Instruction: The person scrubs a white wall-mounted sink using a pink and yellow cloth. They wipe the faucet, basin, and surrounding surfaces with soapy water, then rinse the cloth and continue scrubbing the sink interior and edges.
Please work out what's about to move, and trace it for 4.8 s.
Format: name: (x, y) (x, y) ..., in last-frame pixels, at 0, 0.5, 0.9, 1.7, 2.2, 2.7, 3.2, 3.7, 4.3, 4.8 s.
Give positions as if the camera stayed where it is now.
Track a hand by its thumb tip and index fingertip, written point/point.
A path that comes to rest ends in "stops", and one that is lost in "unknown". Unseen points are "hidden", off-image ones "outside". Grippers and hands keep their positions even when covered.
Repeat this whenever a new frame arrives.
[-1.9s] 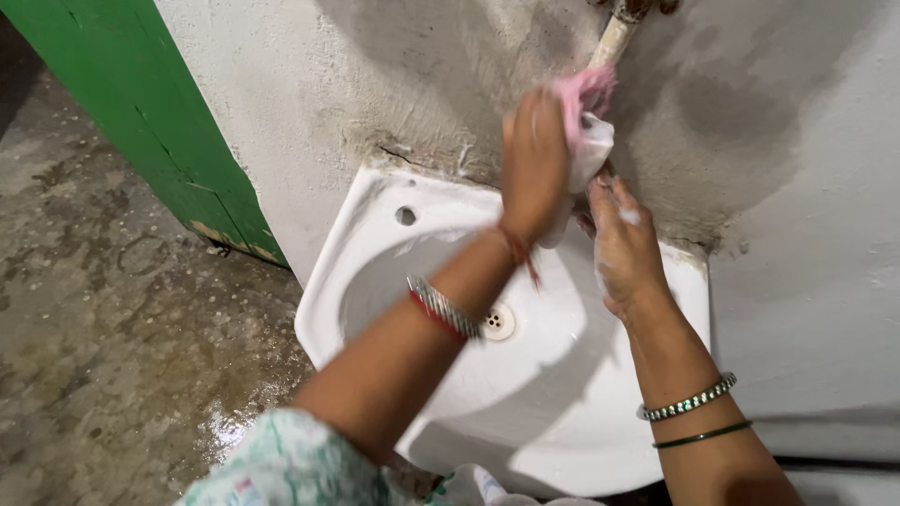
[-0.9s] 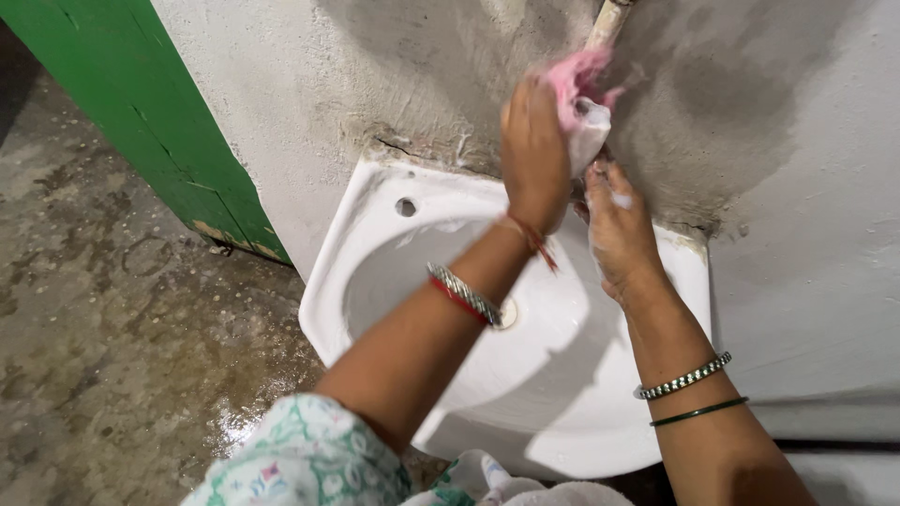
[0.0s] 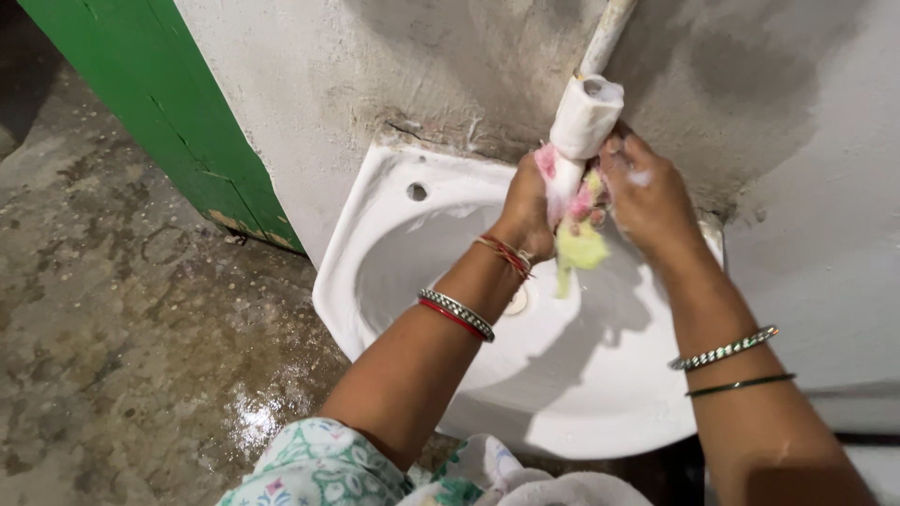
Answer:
pink and yellow cloth: (574, 208) (597, 246) (617, 20) (598, 28) (582, 26) (572, 25) (573, 52) (559, 92) (555, 92) (582, 103)
left hand: (562, 151)/(592, 155) (541, 164)/(526, 143) (641, 26)/outside (593, 25)/outside (555, 8)/(554, 4) (521, 48)/(522, 20) (527, 97)/(530, 67) (529, 151)/(521, 144) (525, 157)/(517, 161) (544, 158)/(534, 159)
right hand: (604, 151)/(599, 142) (614, 200)/(590, 199) outside/(617, 19) (618, 58)/(616, 7) (601, 50)/(640, 12) (605, 71)/(630, 32) (603, 118)/(604, 73) (595, 97)/(608, 83) (594, 113)/(614, 82) (652, 120)/(642, 109)

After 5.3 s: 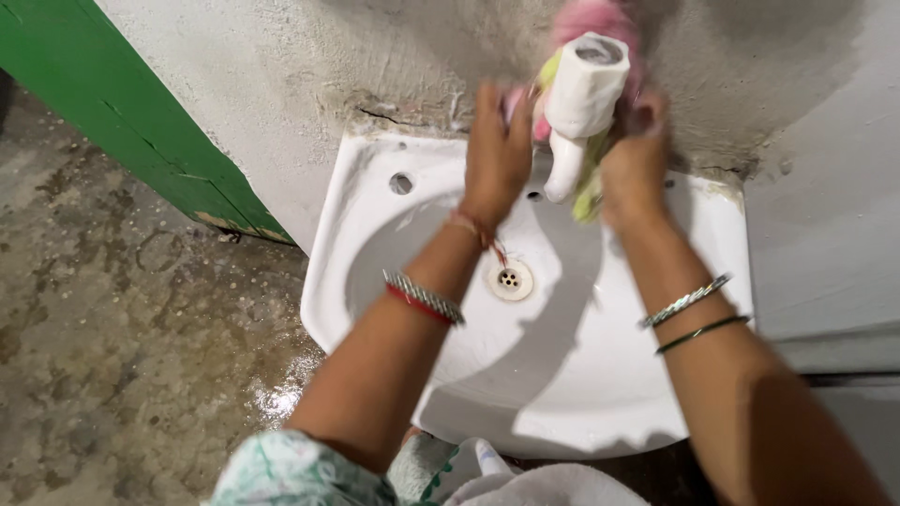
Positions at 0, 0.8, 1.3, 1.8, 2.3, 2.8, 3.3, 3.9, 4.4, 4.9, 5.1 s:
pink and yellow cloth: (584, 35) (563, 26) (562, 43) (556, 34) (620, 76) (590, 25) outside outside outside outside outside
left hand: (536, 89)/(522, 85) (527, 83)/(522, 89) (527, 121)/(519, 127) (517, 103)/(512, 111) (543, 51)/(526, 53) (517, 92)/(512, 96) outside outside outside outside outside
right hand: (643, 87)/(607, 74) (620, 81)/(591, 86) (636, 78)/(604, 78) (610, 96)/(590, 93) (594, 146)/(580, 134) (600, 103)/(613, 77) outside outside outside outside outside

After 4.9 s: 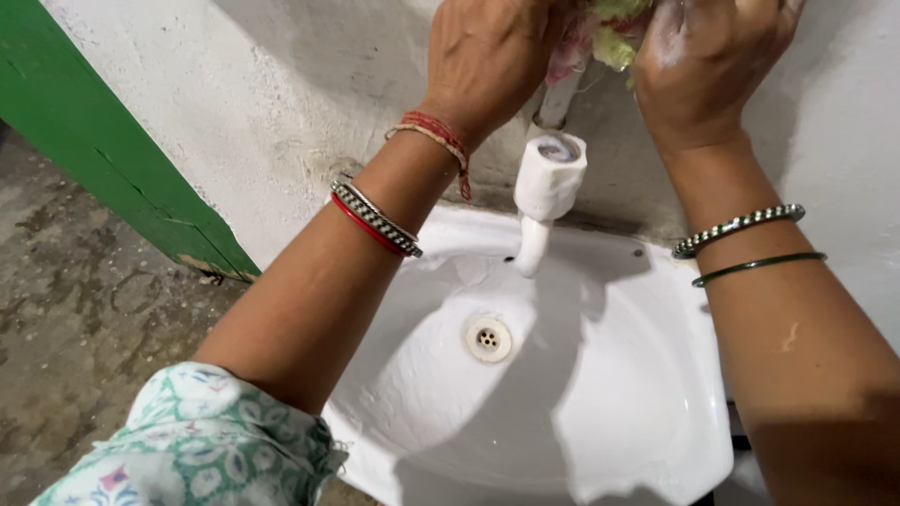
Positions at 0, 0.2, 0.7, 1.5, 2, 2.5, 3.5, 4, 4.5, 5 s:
pink and yellow cloth: (602, 31) (569, 80) (582, 55) (570, 76) (559, 94) outside outside (538, 127) (576, 44) (591, 53)
left hand: (557, 16)/(549, 4) (540, 114)/(543, 72) (547, 95)/(551, 44) (531, 101)/(536, 47) (528, 115)/(520, 88) (551, 12)/outside outside (506, 156)/(510, 131) (530, 52)/(524, 9) (550, 39)/(557, 26)
right hand: (690, 22)/outside (621, 90)/(620, 49) (633, 82)/(619, 32) (643, 101)/(629, 29) (585, 96)/(572, 56) (665, 7)/outside outside (562, 144)/(567, 104) (657, 31)/outside (660, 40)/outside

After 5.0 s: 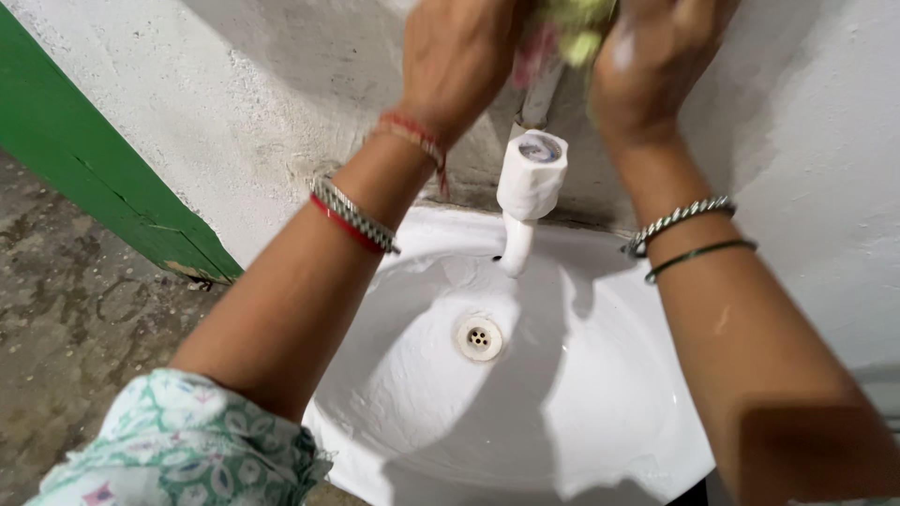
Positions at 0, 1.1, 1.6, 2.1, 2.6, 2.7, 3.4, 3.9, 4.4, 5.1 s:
pink and yellow cloth: (570, 28) (557, 143) (544, 140) (678, 55) (572, 123) (558, 128) (552, 129) (585, 136) (566, 106) (547, 103)
left hand: (528, 15)/(534, 1) (526, 171)/(522, 156) (520, 162)/(502, 135) (691, 38)/(671, 31) (546, 145)/(547, 125) (551, 161)/(542, 131) (582, 214)/(536, 145) (590, 200)/(534, 135) (561, 198)/(530, 134) (564, 188)/(536, 135)
right hand: (638, 12)/outside (587, 212)/(603, 163) (583, 227)/(596, 172) (649, 99)/(668, 67) (609, 125)/(608, 90) (589, 107)/(576, 77) (549, 136)/(555, 101) (562, 224)/(617, 99) (571, 122)/(574, 85) (570, 88)/(545, 76)

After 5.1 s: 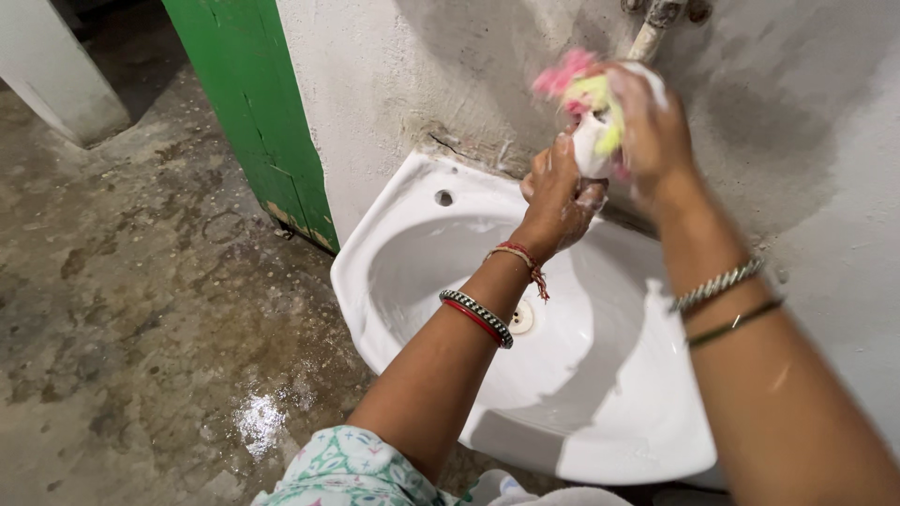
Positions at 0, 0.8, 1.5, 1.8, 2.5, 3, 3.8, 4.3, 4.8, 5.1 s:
pink and yellow cloth: (588, 96) (589, 145) (585, 215) (565, 204) (584, 234) (582, 236) (592, 234) (602, 241) stops
left hand: (591, 188)/(576, 133) (504, 175)/(549, 188) (674, 151)/(672, 148) (652, 154)/(654, 154) (645, 150)/(644, 170) (645, 154)/(640, 175) (653, 149)/(647, 172) (655, 159)/(660, 171) (648, 146)/(654, 163) (644, 149)/(651, 161)
right hand: (609, 84)/(592, 73) (547, 191)/(554, 169) (559, 235)/(642, 190) (521, 207)/(596, 172) (525, 234)/(539, 216) (535, 241)/(539, 220) (539, 250)/(547, 224) (535, 253)/(560, 237) (553, 242)/(571, 231) (553, 243)/(555, 224)

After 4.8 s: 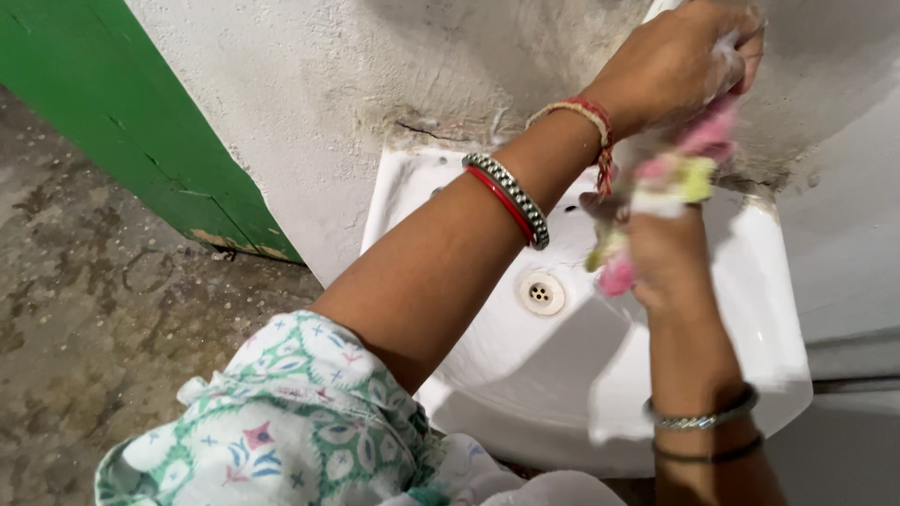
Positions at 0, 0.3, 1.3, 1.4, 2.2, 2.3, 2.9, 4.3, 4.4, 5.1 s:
pink and yellow cloth: (672, 183) (677, 177) (654, 194) (656, 170) (772, 168) (705, 96) (701, 97) (530, 250) (548, 202) (662, 37)
left hand: (720, 63)/(731, 81) (717, 68)/(731, 79) (726, 54)/(727, 60) (727, 56)/(728, 61) (696, 50)/(700, 34) (676, 58)/(690, 35) (672, 72)/(685, 45) (511, 208)/(532, 220) (530, 171)/(570, 179) (640, 67)/(642, 81)
right hand: (611, 196)/(619, 178) (617, 197)/(608, 176) (613, 183)/(598, 164) (607, 188)/(605, 169) (841, 133)/(744, 109) (771, 77)/(695, 63) (734, 91)/(683, 79) (643, 232)/(622, 226) (661, 228)/(641, 225) (753, 143)/(645, 131)

